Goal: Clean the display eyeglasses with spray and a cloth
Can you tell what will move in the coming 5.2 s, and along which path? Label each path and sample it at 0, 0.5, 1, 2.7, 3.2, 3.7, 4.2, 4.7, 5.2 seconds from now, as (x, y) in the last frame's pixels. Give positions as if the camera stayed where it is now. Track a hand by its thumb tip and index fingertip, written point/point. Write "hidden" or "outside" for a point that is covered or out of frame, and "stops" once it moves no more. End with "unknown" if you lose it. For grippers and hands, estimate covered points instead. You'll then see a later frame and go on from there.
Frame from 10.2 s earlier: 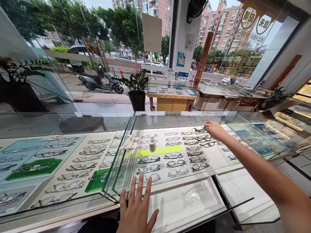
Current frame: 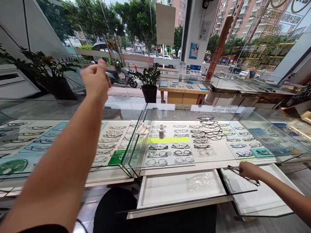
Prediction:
black-framed eyeglasses: (242, 175) (219, 152) (196, 130) (189, 138) stops
dark thin-framed eyeglasses: hidden hidden hidden (201, 146) (201, 146) (201, 146) (201, 146) (201, 145) (200, 157)
left hand: (100, 65)/(100, 79) (114, 119)/(109, 124) (110, 125)/(105, 130) (112, 125)/(108, 130) stops

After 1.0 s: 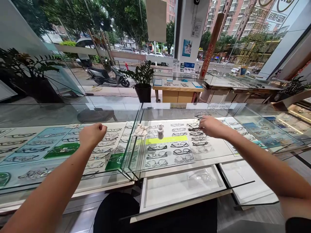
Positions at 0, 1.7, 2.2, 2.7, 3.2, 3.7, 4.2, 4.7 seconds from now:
black-framed eyeglasses: (195, 127) (188, 135) stops
dark thin-framed eyeglasses: hidden (199, 143) (199, 143) (199, 143) (199, 143) (200, 142) (200, 153) (200, 170)

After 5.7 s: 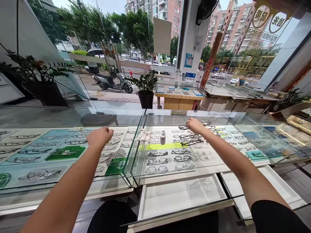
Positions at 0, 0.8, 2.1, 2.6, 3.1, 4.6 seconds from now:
dark-framed eyeglasses: hidden hidden hidden hidden (198, 149) (184, 120)
left hand: (111, 131)/(109, 135) (111, 132)/(109, 136) (112, 131)/(109, 136) (112, 130)/(108, 136) (112, 129)/(107, 130) (114, 128)/(102, 127)

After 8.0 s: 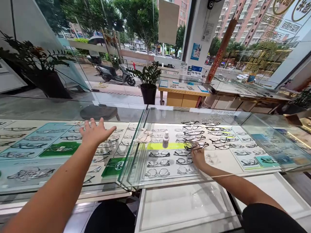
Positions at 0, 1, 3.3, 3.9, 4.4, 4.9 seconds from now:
small white spray bottle: (166, 140) (166, 140) (166, 140) (166, 138) (119, 116) (117, 124)
dark-framed eyeglasses: (194, 148) (188, 113) (191, 120) stops
right hand: (188, 152)/(188, 146) (193, 114)/(188, 114) (195, 119)/(196, 121) (181, 216)/(190, 219) (187, 174)/(186, 167) (189, 172)/(188, 170)

